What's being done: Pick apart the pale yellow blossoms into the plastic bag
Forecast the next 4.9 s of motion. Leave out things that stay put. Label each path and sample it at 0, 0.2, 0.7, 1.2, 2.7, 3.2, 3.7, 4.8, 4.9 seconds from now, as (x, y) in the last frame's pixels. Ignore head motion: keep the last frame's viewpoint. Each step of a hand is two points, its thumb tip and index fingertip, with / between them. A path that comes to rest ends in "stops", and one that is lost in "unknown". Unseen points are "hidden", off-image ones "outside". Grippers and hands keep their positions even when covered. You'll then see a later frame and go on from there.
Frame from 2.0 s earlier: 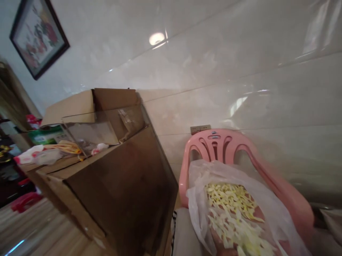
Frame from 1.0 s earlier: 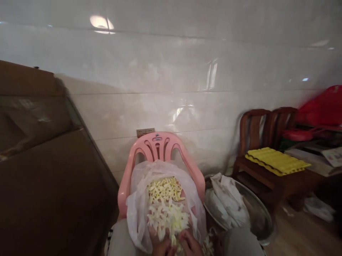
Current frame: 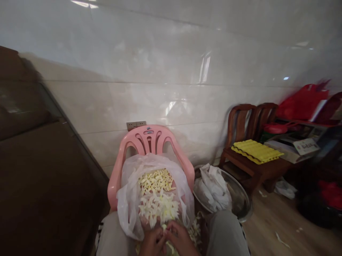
left hand: (169, 231)/(163, 243) (171, 236)/(166, 243) (169, 233)/(173, 239) (169, 231)/(170, 239) (171, 233)/(169, 244) (170, 233)/(172, 239) (166, 229)/(172, 236) (168, 229)/(165, 241) (168, 230)/(164, 241)

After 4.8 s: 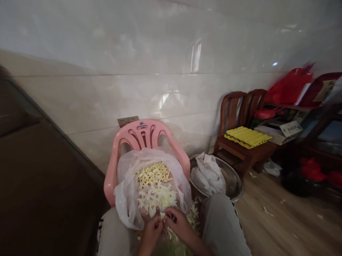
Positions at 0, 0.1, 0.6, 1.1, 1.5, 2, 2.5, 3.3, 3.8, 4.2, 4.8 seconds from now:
pale yellow blossom: hidden hidden (171, 211) (172, 216) (166, 219) (166, 218) (165, 219) (167, 218) (166, 218) (166, 216) (164, 219)
left hand: (167, 218)/(164, 228) (167, 218)/(163, 229) (157, 219)/(158, 227) (159, 227)/(159, 213) (166, 217)/(169, 217) (166, 217)/(169, 216) (166, 219)/(169, 222) (167, 218)/(169, 213) (166, 215)/(167, 214) (166, 214)/(168, 214) (163, 215)/(165, 219)
right hand: (166, 218)/(164, 217) (166, 219)/(164, 218) (171, 207)/(173, 212) (173, 203)/(175, 208) (167, 210)/(169, 216) (167, 209)/(169, 216) (165, 214)/(166, 217) (168, 210)/(169, 210) (168, 209)/(169, 214) (167, 209)/(169, 214) (165, 212)/(167, 215)

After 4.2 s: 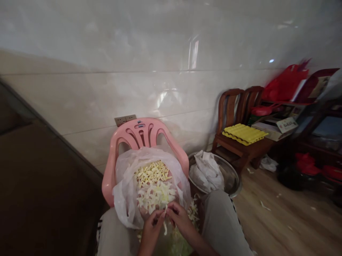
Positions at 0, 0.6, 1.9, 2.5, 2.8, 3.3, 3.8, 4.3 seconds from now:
left hand: (165, 212)/(167, 213) (162, 214)/(164, 217) (165, 214)/(166, 213) (165, 213)/(166, 213) (165, 212)/(166, 217) (165, 216)/(165, 221) (157, 214)/(156, 217) (164, 219)/(167, 207)
right hand: (166, 208)/(168, 212) (164, 210)/(166, 214) (166, 208)/(167, 210) (166, 207)/(166, 210) (166, 208)/(166, 211) (164, 213)/(166, 214) (171, 214)/(168, 210) (165, 212)/(167, 211)

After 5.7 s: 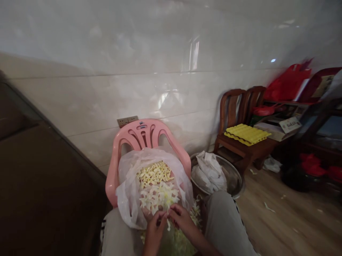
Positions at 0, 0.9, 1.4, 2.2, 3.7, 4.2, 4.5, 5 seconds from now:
left hand: (167, 214)/(169, 217) (162, 214)/(162, 213) (167, 214)/(169, 213) (168, 214)/(169, 212) (164, 214)/(163, 219) (166, 215)/(166, 219) (165, 215)/(166, 217) (166, 221)/(170, 219)
right hand: (167, 208)/(170, 214) (168, 212)/(173, 219) (168, 209)/(171, 217) (168, 210)/(166, 212) (167, 213)/(170, 216) (168, 215)/(173, 219) (168, 216)/(170, 218) (170, 221)/(172, 224)

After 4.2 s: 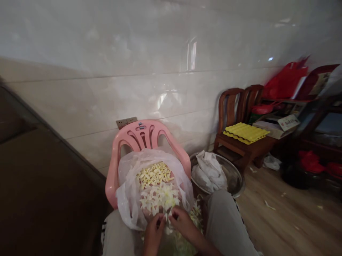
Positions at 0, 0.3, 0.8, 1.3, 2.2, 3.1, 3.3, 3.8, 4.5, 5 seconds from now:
pale yellow blossom: (167, 216) (167, 217) (169, 221) (169, 224) (169, 221) (170, 225) (169, 225) (170, 226) stops
left hand: (167, 215)/(167, 220) (166, 216)/(166, 217) (166, 222)/(171, 220) (166, 227)/(172, 225) (167, 224)/(169, 225) (167, 226)/(171, 224) (167, 228)/(172, 225) (166, 222)/(168, 227) stops
right hand: (169, 216)/(174, 219) (169, 217)/(171, 218) (171, 221)/(172, 225) (170, 226)/(169, 229) (173, 220)/(171, 223) (172, 225)/(168, 222) (171, 225)/(171, 229) (170, 224)/(170, 227) (171, 220)/(171, 223) (171, 220)/(171, 220)

